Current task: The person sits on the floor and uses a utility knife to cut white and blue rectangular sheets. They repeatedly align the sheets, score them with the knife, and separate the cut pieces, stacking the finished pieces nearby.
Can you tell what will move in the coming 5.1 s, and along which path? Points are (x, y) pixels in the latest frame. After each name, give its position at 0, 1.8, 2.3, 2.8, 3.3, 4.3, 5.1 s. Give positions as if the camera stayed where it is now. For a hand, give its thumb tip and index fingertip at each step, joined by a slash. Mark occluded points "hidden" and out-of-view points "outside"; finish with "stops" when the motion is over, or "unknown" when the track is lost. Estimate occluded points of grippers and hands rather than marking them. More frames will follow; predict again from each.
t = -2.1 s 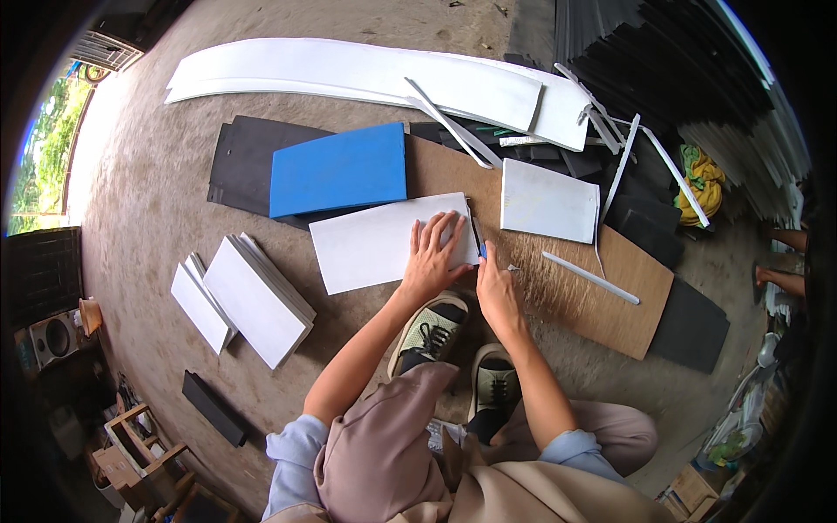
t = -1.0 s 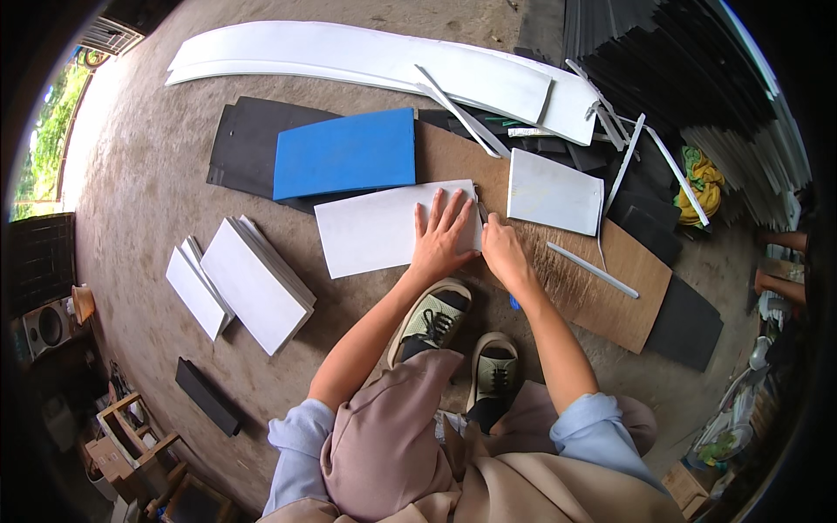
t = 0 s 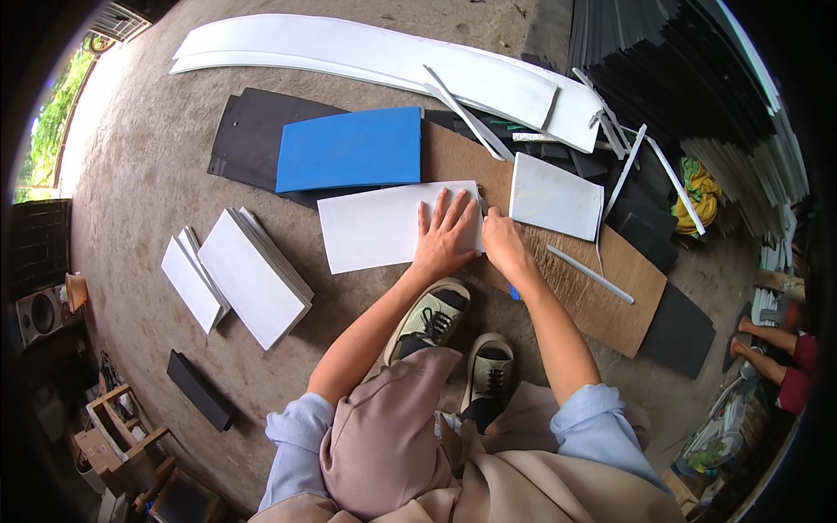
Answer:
right hand: (487, 219)/(494, 222) (486, 206)/(492, 210) (484, 204)/(489, 209) (483, 201)/(489, 208) (481, 203)/(485, 209) (483, 219)/(488, 223) (485, 221)/(486, 223)

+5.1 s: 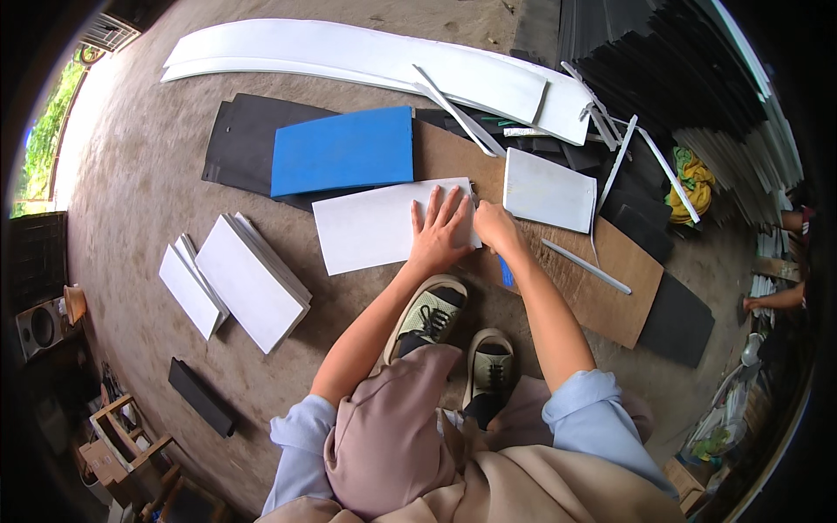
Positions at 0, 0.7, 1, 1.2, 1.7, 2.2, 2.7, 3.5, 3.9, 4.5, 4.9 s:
blue utility knife: (490, 231) (513, 272) (493, 206) (494, 192) (616, 184) (694, 250) (664, 262) (596, 228) (588, 238) (545, 242) (544, 240)
white rectangular foam sheet: (392, 225) (397, 225) (399, 220) (396, 215) (503, 232) (552, 268) (533, 282) (507, 301) (466, 264) (490, 261) (490, 263)
left hand: (469, 252)/(467, 200) (470, 256)/(467, 201) (474, 244)/(468, 203) (469, 237)/(468, 199) (529, 170)/(496, 122) (638, 222)/(618, 169) (530, 222)/(511, 161) (552, 245)/(539, 220) (499, 187)/(499, 172) (536, 194)/(532, 171) (539, 182)/(527, 165)
right hand: (481, 218)/(482, 220) (502, 251)/(508, 257) (471, 200)/(485, 203) (466, 186)/(484, 184) (572, 176)/(600, 169) (705, 223)/(703, 220) (622, 249)/(644, 211) (543, 237)/(561, 203) (573, 207)/(568, 201) (550, 213)/(539, 217) (555, 212)/(539, 221)

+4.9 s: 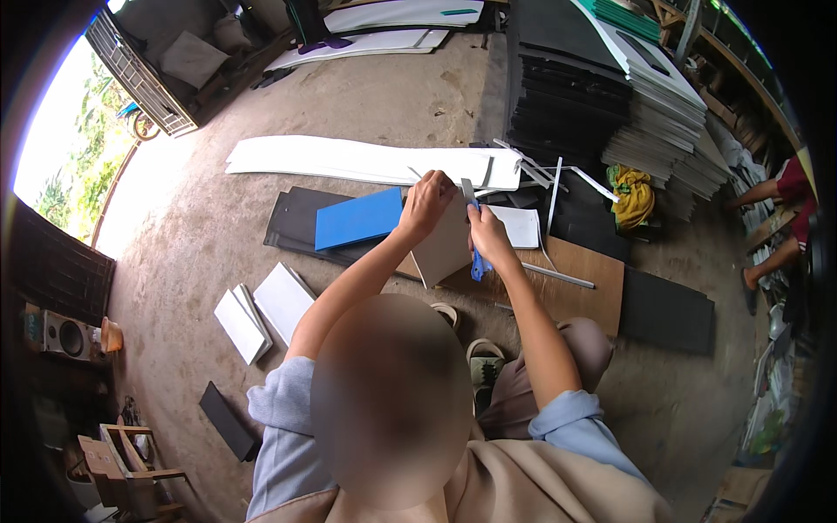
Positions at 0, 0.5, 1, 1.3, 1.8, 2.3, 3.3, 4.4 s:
blue utility knife: (475, 228) (474, 232) (475, 233) (477, 234) (486, 239) (488, 236) (507, 213) (521, 214)
left hand: (454, 190)/(447, 185) (455, 191)/(449, 187) (455, 205)/(449, 191) (439, 219)/(437, 206) (446, 220)/(450, 207) (452, 224)/(456, 210) (474, 205)/(467, 201) (451, 191)/(436, 172)
right hand: (470, 205)/(472, 221) (464, 211)/(467, 230) (464, 209)/(467, 229) (468, 213)/(469, 232) (474, 216)/(475, 234) (476, 211)/(477, 231) (484, 215)/(495, 210) (496, 210)/(510, 210)

